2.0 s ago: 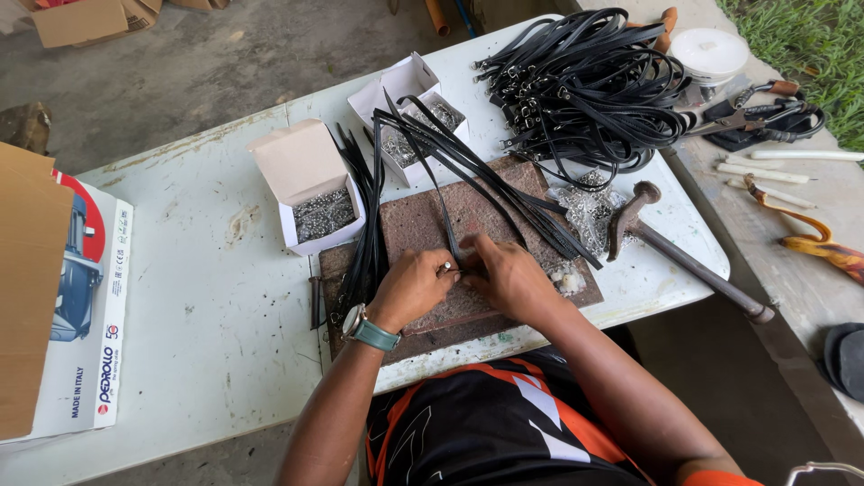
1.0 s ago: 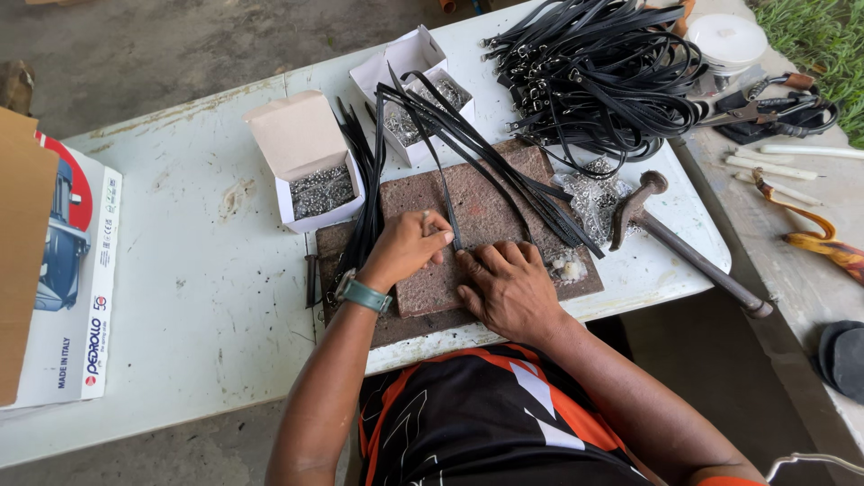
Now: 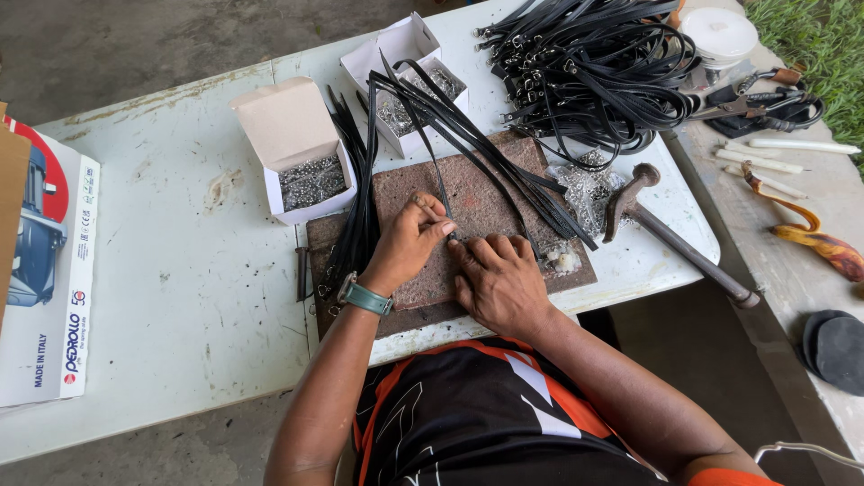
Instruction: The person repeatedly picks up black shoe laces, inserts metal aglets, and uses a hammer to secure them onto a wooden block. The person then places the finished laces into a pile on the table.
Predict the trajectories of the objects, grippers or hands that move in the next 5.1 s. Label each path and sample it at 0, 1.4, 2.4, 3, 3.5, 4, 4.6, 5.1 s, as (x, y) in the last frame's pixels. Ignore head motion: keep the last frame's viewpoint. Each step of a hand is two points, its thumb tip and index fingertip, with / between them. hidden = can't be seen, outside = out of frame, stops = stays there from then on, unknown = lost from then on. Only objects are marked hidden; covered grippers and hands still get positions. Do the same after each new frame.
metal cobbler's hammer: (671, 239) (850, 153) (688, 221) (673, 228) stops
small metal punch: (436, 217) (444, 219) (371, 204) (325, 261) (311, 249) (341, 230) (409, 176) (431, 177)
flat black lace: (431, 151) (428, 144) (416, 153) (362, 206) (361, 193) hidden hidden hidden
flat black lace: (475, 161) (475, 161) (475, 161) (475, 161) (475, 161) (470, 159) (450, 135) (444, 139)
left hand: (451, 223)/(440, 214) (449, 234)/(448, 221) (378, 204)/(381, 204) (341, 259)/(338, 258) (330, 248)/(323, 255) (366, 236)/(367, 236) (443, 179)/(451, 176) (442, 192)/(433, 189)
right hand: (459, 280)/(453, 240) (744, 167)/(771, 146) (672, 240)/(691, 215) (663, 240)/(674, 219) (437, 301)/(419, 271) (513, 257)/(520, 232) (474, 219)/(474, 203) (466, 229)/(466, 218)

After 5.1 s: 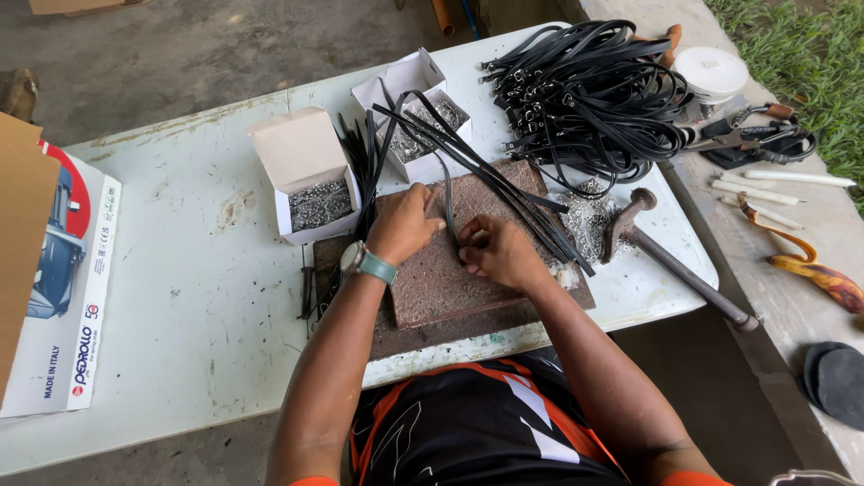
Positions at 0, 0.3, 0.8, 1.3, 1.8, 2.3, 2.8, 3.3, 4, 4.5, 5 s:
small metal punch: (432, 203) (449, 257) (440, 225) (411, 228) (439, 226) (440, 223) (443, 222) (439, 223) (437, 224) (439, 225) (451, 230)
left hand: (443, 218)/(433, 214) (456, 269)/(449, 257) (453, 243)/(447, 249) (419, 234)/(413, 232) (453, 233)/(442, 227) (450, 234)/(440, 226) (453, 236)/(445, 229) (450, 228)/(441, 222) (451, 233)/(441, 230) (452, 235)/(441, 233) (456, 243)/(453, 237)
right hand: (465, 253)/(466, 242) (462, 251)/(464, 239) (461, 294)/(457, 255) (460, 290)/(454, 252) (462, 292)/(454, 253) (651, 264)/(668, 237) (641, 264)/(657, 241) (446, 296)/(454, 253) (450, 295)/(455, 254) (450, 296)/(455, 259) (665, 274)/(679, 250)

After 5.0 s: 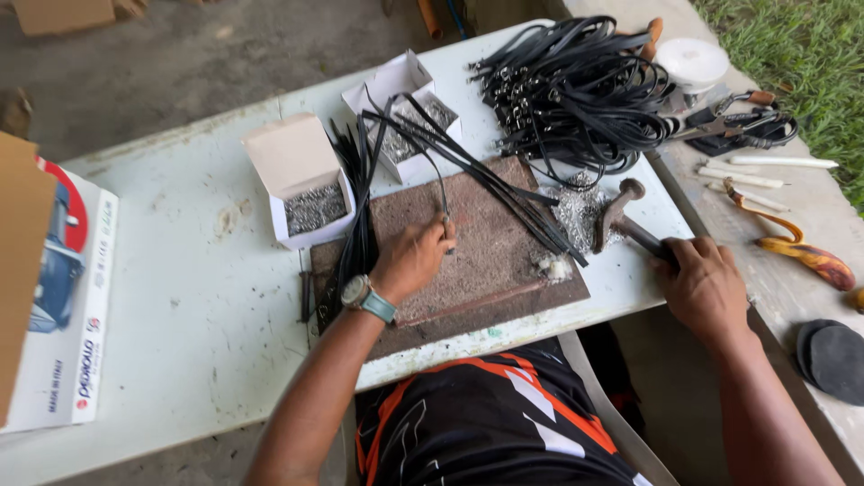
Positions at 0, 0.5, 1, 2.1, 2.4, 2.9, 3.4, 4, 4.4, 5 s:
metal cobbler's hammer: (660, 250) (737, 211) (783, 99) (690, 237) (661, 242) (648, 238) (660, 250) stops
small metal punch: (447, 228) (459, 240) (455, 231) (339, 280) (331, 285) (275, 305) (277, 308) (358, 272) (379, 196) (347, 107)
flat black lace: (436, 169) (448, 176) (442, 170) (378, 212) (360, 226) hidden hidden hidden hidden hidden
flat black lace: hidden hidden hidden hidden hidden hidden (471, 174) (414, 173) (399, 181) (397, 128)
left hand: (452, 240)/(448, 234) (465, 249)/(459, 240) (456, 242)/(454, 233) (350, 279)/(348, 278) (343, 281)/(338, 285) (275, 296)/(288, 297) (285, 299)/(291, 302) (373, 261)/(381, 262) (414, 189)/(422, 187) (392, 105)/(391, 99)
right hand: (653, 266)/(665, 242) (691, 221)/(726, 229) (695, 152)/(697, 149) (689, 263)/(704, 246) (663, 264)/(677, 246) (627, 247)/(640, 223) (536, 226)/(549, 225) (474, 224)/(481, 227) (452, 253)/(461, 247) (453, 251)/(463, 241)

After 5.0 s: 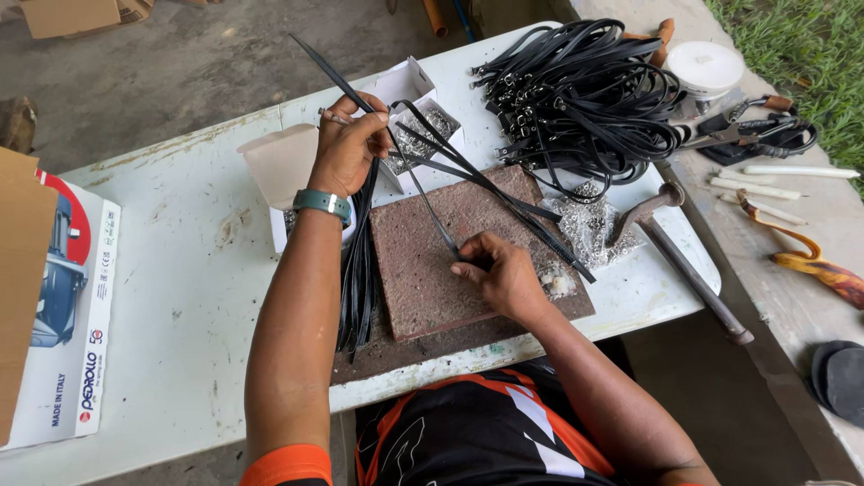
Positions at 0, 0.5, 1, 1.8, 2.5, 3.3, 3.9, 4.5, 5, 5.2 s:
metal cobbler's hammer: (679, 262) (679, 262) (679, 262) (679, 262) (679, 262) (679, 262) (679, 262) (679, 262) (698, 249) (711, 225)
small metal punch: (340, 120) (450, 322) (456, 310) (423, 267) (397, 252) (434, 258) (422, 263) (428, 268) (435, 266) (436, 265)
flat black lace: (393, 142) (394, 205) (383, 206) (394, 214) (399, 212) (399, 212) (399, 213) (396, 214) (394, 206) (390, 200)
left hand: (388, 116)/(386, 110) (463, 304)/(448, 288) (454, 288)/(443, 292) (439, 280)/(438, 284) (405, 264)/(405, 263) (446, 280)/(440, 287) (436, 272)/(433, 267) (440, 281)/(433, 272) stops
right hand: (454, 270)/(465, 260) (445, 263)/(450, 254) (436, 264)/(444, 252) (447, 350)/(450, 294) (447, 345)/(449, 294) (446, 345)/(447, 296) (454, 338)/(446, 297) (650, 274)/(661, 242) (692, 259)/(700, 257) (665, 243)/(697, 233)

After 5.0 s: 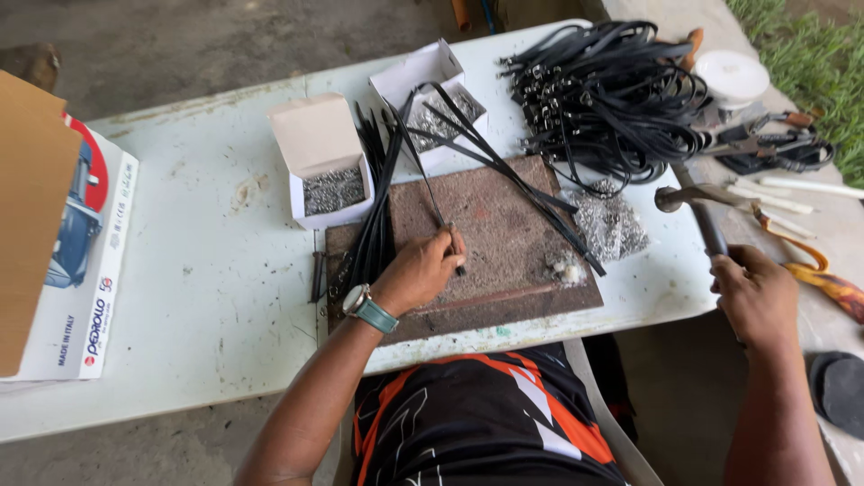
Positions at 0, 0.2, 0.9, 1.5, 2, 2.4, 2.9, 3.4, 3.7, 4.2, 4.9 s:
metal cobbler's hammer: (715, 248) (735, 223) (762, 8) (709, 240) (692, 254) (673, 258) stops
small metal punch: (455, 244) (457, 243) (456, 245) (386, 223) (368, 243) (357, 280) (350, 267) (442, 235) (432, 206) (458, 241) (451, 241)
flat black lace: (424, 178) (420, 172) (417, 180) (422, 177) (385, 186) (367, 191) (366, 179) stops
flat black lace: hidden hidden hidden hidden hidden hidden (485, 154) (466, 172) (465, 162) (457, 167) (429, 179)
left hand: (462, 256)/(456, 252) (465, 256)/(457, 252) (461, 262)/(456, 254) (385, 220)/(388, 218) (374, 250)/(375, 246) (375, 281)/(364, 279) (359, 265)/(353, 271) (465, 231)/(481, 246) (470, 201)/(477, 199) (459, 230)/(459, 232) (458, 264)/(451, 275)
right hand: (709, 258)/(716, 257) (686, 238)/(718, 230) (649, 61)/(686, 37) (690, 255)/(709, 238) (680, 262)/(692, 246) (649, 254)/(662, 230) (563, 236)/(569, 222) (503, 251)/(509, 234) (493, 251)/(498, 235) (480, 237)/(485, 215) (466, 328)/(466, 273)

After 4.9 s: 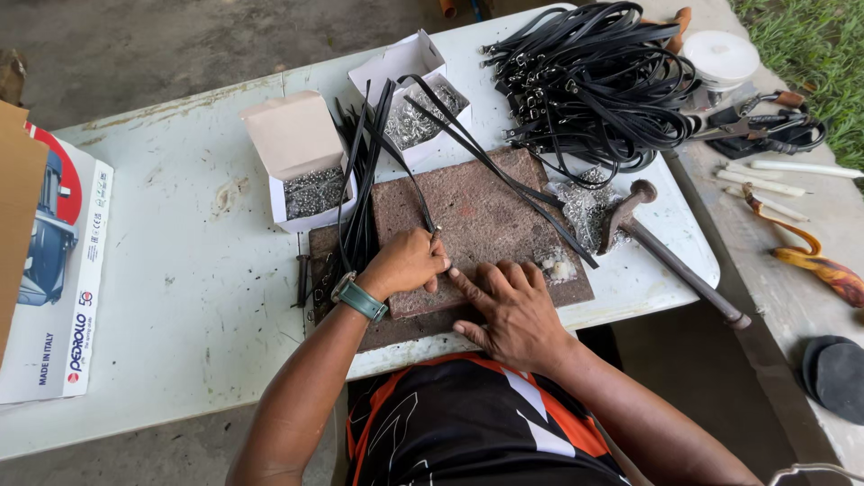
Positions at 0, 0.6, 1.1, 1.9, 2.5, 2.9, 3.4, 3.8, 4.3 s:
metal cobbler's hammer: (666, 254) (666, 254) (666, 254) (666, 254) (694, 227) (679, 104) (536, 182) (702, 211) (684, 249)
small metal punch: (436, 238) (418, 238) (430, 242) (444, 238) (444, 244) (451, 247) (452, 247) (376, 227) (352, 267)
flat black lace: (410, 175) (412, 179) (413, 183) (413, 180) (407, 176) (411, 177) (411, 178) (401, 182) (395, 195)
left hand: (444, 261)/(438, 272) (433, 247)/(430, 244) (444, 256)/(437, 253) (453, 254)/(445, 251) (454, 255)/(447, 252) (456, 260)/(450, 258) (456, 259)/(450, 255) (376, 227)/(384, 226) (365, 270)/(366, 265)
right hand: (453, 327)/(452, 271) (453, 323)/(450, 275) (452, 333)/(455, 279) (589, 271)/(597, 244) (673, 242)/(696, 228) (598, 133)/(608, 133) (575, 155)/(583, 152) (684, 226)/(710, 218) (670, 253)/(680, 228)

